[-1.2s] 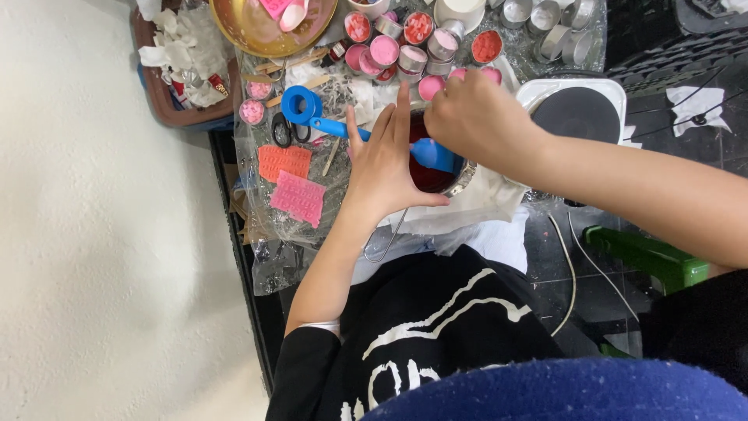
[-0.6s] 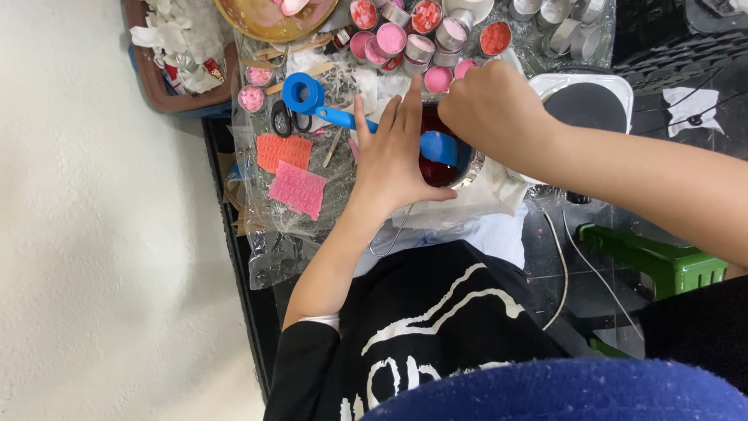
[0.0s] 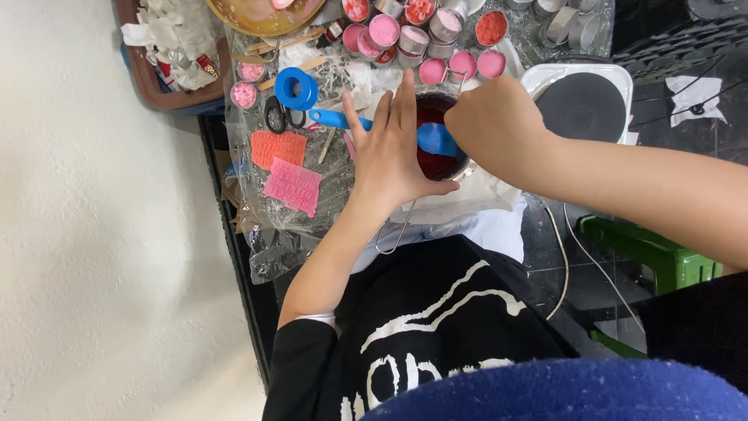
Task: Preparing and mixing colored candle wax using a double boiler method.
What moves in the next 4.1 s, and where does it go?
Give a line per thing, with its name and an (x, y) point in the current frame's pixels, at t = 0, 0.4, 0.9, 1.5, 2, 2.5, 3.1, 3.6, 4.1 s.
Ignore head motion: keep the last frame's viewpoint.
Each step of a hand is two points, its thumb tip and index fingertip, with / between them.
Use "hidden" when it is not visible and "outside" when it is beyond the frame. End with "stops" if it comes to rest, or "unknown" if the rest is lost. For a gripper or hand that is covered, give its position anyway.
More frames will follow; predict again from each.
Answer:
blue silicone spatula: (417, 134) (420, 136) (421, 135) (419, 135) (419, 135) (390, 142) stops
thin metal scraping tool: hidden hidden hidden hidden hidden (466, 152) (481, 145) (476, 166) (463, 168)
left hand: (454, 190)/(399, 72) (457, 189)/(401, 73) (461, 184)/(402, 72) (456, 191)/(398, 85) (468, 184)/(395, 84) (451, 167)/(454, 154) (428, 165)/(416, 165) (419, 167)/(409, 160) (395, 165)/(395, 156)
right hand: (491, 130)/(492, 134) (484, 125)/(488, 127) (479, 147)/(484, 146) (483, 155)/(487, 156) (461, 171)/(467, 170) (473, 154)/(479, 152) (493, 148)/(506, 142) (491, 182)/(493, 169) (474, 188)/(478, 171)

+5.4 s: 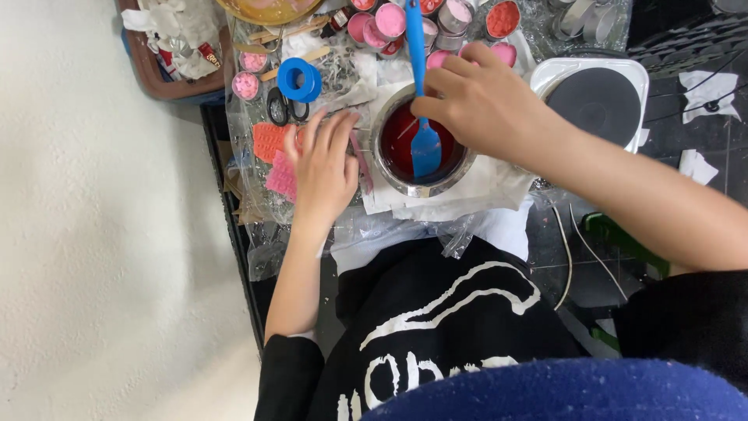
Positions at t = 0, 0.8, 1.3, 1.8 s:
blue silicone spatula: (420, 88) (431, 135) stops
left hand: (348, 157)/(352, 116) (382, 97)/(368, 97) (388, 93)/(369, 97) (386, 90)/(367, 105)
right hand: (441, 112)/(424, 110) (397, 107)/(399, 106) (410, 96)/(417, 95) (424, 98)/(431, 93)

